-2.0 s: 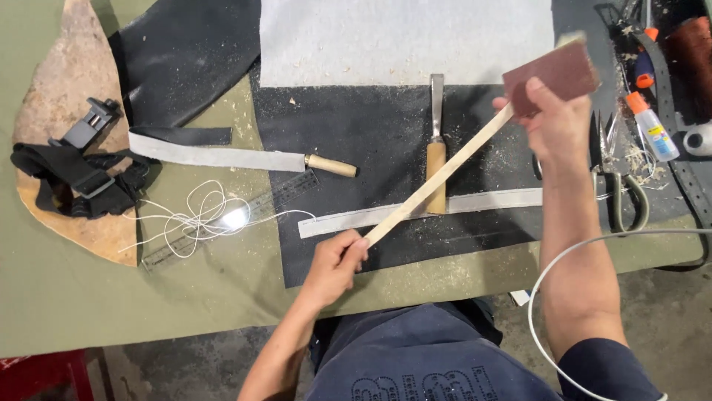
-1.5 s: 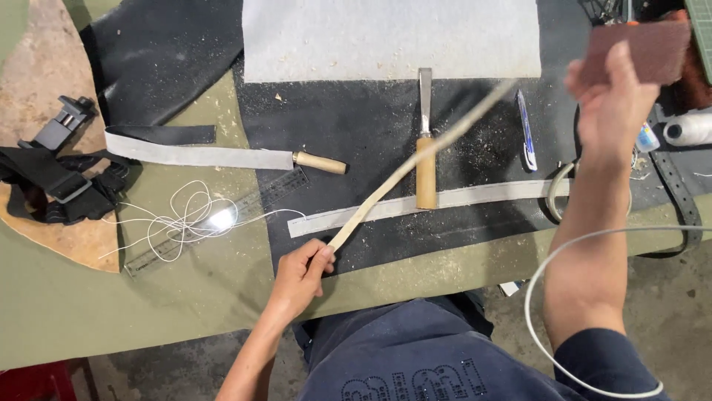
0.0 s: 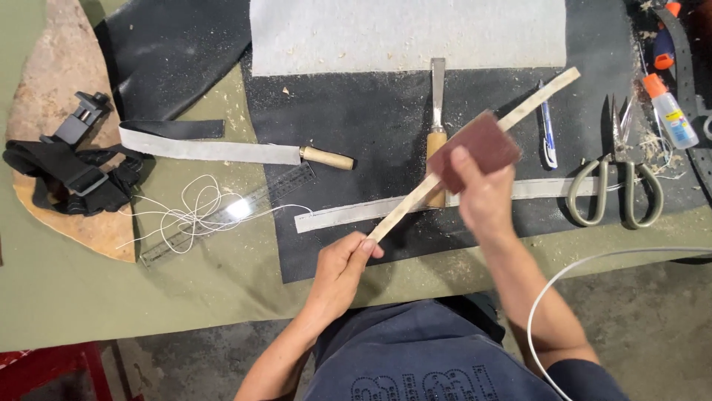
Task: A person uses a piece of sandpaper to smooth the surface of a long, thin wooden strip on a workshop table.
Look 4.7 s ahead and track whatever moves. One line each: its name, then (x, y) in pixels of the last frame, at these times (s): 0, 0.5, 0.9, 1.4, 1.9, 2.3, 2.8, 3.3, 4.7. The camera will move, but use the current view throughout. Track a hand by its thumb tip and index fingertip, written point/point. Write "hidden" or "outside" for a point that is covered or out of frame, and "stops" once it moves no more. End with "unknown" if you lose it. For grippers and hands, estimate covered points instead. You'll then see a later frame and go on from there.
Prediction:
long thin wooden strip: (467, 154) (370, 155) (397, 138) (394, 135) (446, 153) (423, 156) (449, 132) (433, 154) (451, 143)
folded reddish-brown sandpaper: (475, 151) (643, 85) (417, 216) (415, 163) (557, 51) (633, 57) (431, 211) (489, 110) (496, 109)
left hand: (370, 239)/(380, 254) (290, 265)/(306, 276) (337, 251)/(351, 264) (352, 256)/(367, 271) (352, 277)/(363, 292) (349, 267)/(360, 281) (378, 248)/(392, 262) (352, 266)/(365, 282) (357, 269)/(368, 285)
right hand: (456, 142)/(462, 138) (635, 77)/(613, 79) (405, 226)/(397, 201) (399, 159)/(400, 150) (537, 46)/(554, 38) (636, 42)/(607, 43) (406, 222)/(407, 206) (463, 112)/(479, 92) (476, 111)/(498, 95)

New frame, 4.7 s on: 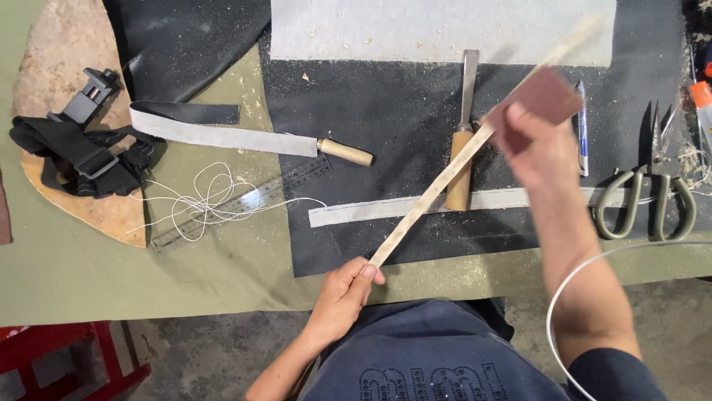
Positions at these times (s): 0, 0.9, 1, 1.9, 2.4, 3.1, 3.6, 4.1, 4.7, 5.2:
long thin wooden strip: (478, 143) (475, 126) (468, 125) (472, 163) (482, 127) (494, 152) (486, 135) (391, 130) (441, 154) (456, 142)
folded reddish-brown sandpaper: (533, 110) (450, 220) (448, 212) (658, 41) (456, 218) (657, 26) (453, 220) (650, 54) (457, 159) (638, 82)
left hand: (370, 268)/(381, 284) (393, 251)/(407, 263) (395, 252)/(409, 266) (360, 280)/(370, 295) (394, 249)/(410, 259) (371, 278)/(380, 292) (403, 251)/(414, 264) (311, 279)/(329, 286) (360, 267)/(378, 276) (380, 258)/(393, 271)
right hand: (511, 112)/(535, 94) (430, 234)/(429, 205) (424, 222)/(422, 208) (654, 36)/(658, 27) (430, 230)/(436, 205) (637, 23)/(643, 17) (437, 229)/(429, 200) (621, 55)/(621, 60) (435, 164)/(439, 142) (608, 91)/(583, 94)

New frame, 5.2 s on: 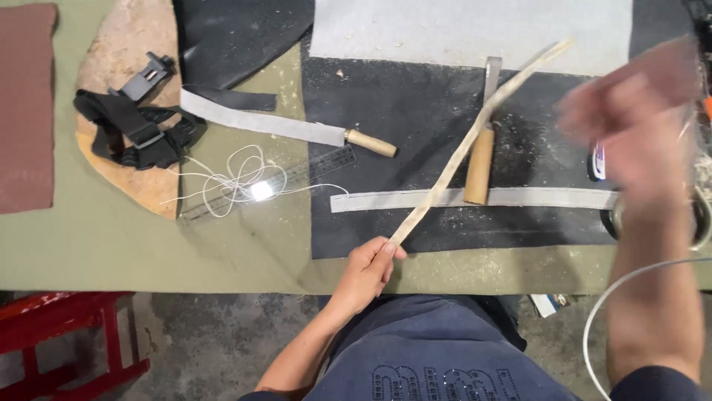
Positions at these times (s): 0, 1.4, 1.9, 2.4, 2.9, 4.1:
long thin wooden strip: (469, 139) (475, 153) (465, 134) (483, 147) (485, 163) (496, 152)
folded reddish-brown sandpaper: (639, 87) (523, 131) (645, 72) (526, 122) (644, 66) (606, 87)
left hand: (391, 246)/(403, 260) (386, 254)/(402, 266) (379, 252)/(394, 263) (386, 251)/(398, 264) (374, 261)/(384, 273) (509, 154)/(490, 167)
right hand: (611, 95)/(588, 98) (501, 141)/(512, 120) (620, 69)/(605, 77) (504, 127)/(513, 109) (612, 72)/(621, 68) (629, 85)/(611, 47)

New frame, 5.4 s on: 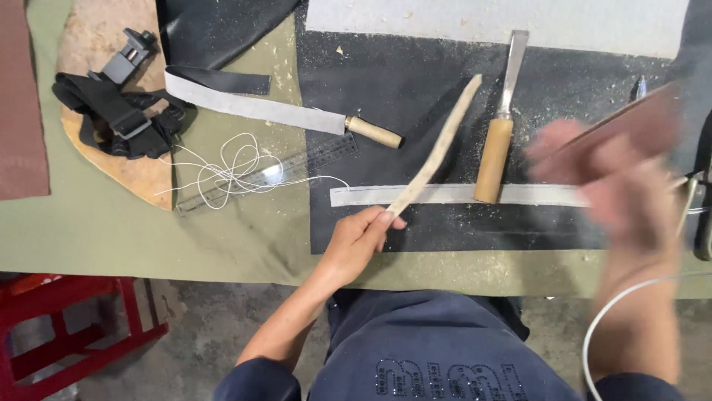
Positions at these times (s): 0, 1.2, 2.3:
long thin wooden strip: (437, 154) (244, 73) (231, 182)
folded reddish-brown sandpaper: (614, 136) outside hidden
wooden-handled chisel: (502, 118) (502, 118) (242, 146)
blue and white utility knife: (641, 91) (641, 91) (454, 196)
left hand: (387, 215)/(401, 230) (236, 147)/(231, 135) (280, 174)/(251, 144)
right hand: (603, 130)/(579, 119) outside/(707, 78) (485, 172)/(479, 168)

